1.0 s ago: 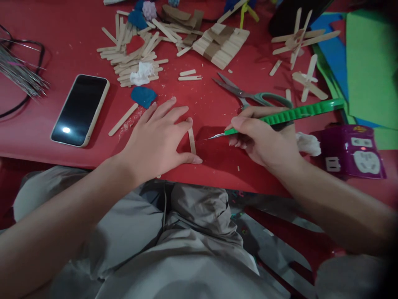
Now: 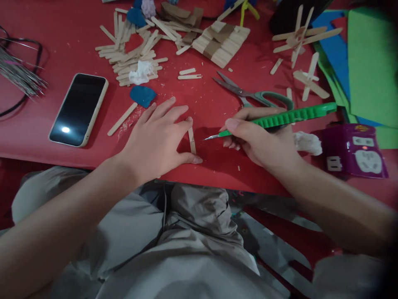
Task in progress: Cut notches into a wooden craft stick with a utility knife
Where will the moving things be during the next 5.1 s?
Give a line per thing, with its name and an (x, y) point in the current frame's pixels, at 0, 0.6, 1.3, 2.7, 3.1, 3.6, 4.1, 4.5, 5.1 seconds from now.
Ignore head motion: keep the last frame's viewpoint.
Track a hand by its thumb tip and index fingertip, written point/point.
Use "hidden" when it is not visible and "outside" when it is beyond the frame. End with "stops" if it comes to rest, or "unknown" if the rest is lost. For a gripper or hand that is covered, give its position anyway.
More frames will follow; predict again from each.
right hand: (218, 117)/(227, 137) (224, 113)/(233, 130) (217, 118)/(226, 135) (217, 117)/(227, 134) (220, 119)/(228, 137) (225, 110)/(235, 128) (220, 115)/(230, 135) stops

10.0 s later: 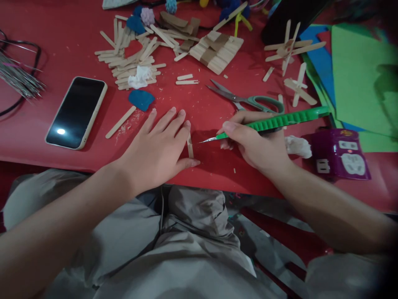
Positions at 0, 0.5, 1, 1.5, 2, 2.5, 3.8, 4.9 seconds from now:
green utility knife: (269, 124) (268, 124) (270, 121) (268, 122) (269, 126) (271, 105) (273, 120) (275, 119)
right hand: (216, 121)/(224, 140) (215, 121)/(224, 140) (218, 119)/(226, 138) (216, 119)/(225, 138) (208, 126)/(226, 142) (193, 127)/(216, 137) (199, 133)/(215, 144) (201, 132)/(216, 142)

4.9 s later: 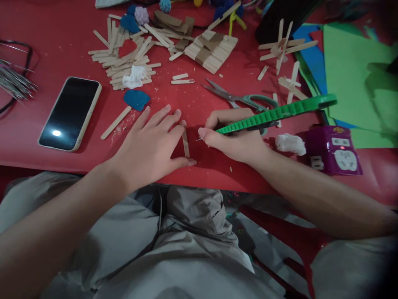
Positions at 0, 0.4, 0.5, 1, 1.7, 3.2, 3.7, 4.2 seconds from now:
right hand: (197, 131)/(212, 142) (193, 132)/(208, 143) (192, 131)/(209, 142) (193, 134)/(210, 143) (194, 132)/(211, 143) (195, 129)/(204, 133) (194, 129)/(202, 135) (192, 130)/(200, 134)

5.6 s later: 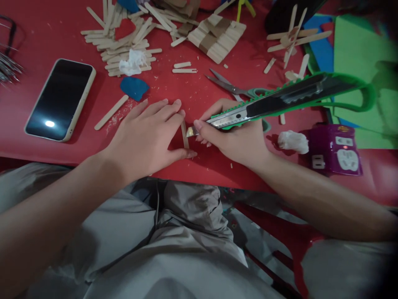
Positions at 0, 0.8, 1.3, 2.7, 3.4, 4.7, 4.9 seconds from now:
green utility knife: (277, 102) (277, 102) (278, 101) (266, 116) (265, 124) (273, 131) (271, 138)
left hand: (182, 149)/(183, 115) (184, 150)/(186, 117) (184, 151)/(185, 116) (184, 153)/(187, 121) (180, 153)/(185, 121) (189, 150)/(185, 118) (190, 149)/(185, 118)
right hand: (191, 123)/(203, 126) (189, 125)/(201, 129) (194, 125)/(202, 130) (187, 133)/(187, 131) (189, 136)/(187, 138) (194, 129)/(199, 135) (193, 130)/(198, 138)

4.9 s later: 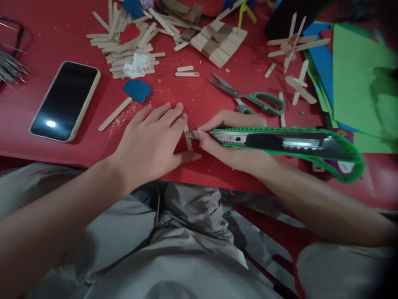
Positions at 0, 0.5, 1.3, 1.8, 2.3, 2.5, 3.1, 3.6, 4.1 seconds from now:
green utility knife: (272, 140) (272, 153) (276, 147) (275, 159) (279, 165) (279, 162) (277, 168) (274, 175) (275, 163)
left hand: (192, 151)/(187, 119) (183, 150)/(184, 118) (192, 151)/(188, 120) (185, 148)/(186, 119) (188, 147)/(187, 120) (185, 148)/(185, 119) (187, 147)/(185, 119) (187, 147)/(184, 119) (184, 148)/(186, 120)
right hand: (195, 132)/(200, 139) (199, 136)/(197, 146) (197, 134)/(198, 138) (198, 139)/(198, 147) (195, 146)/(191, 152) (199, 140)/(196, 148) (198, 143)/(198, 152) (199, 145)/(198, 155) (199, 138)/(199, 148)

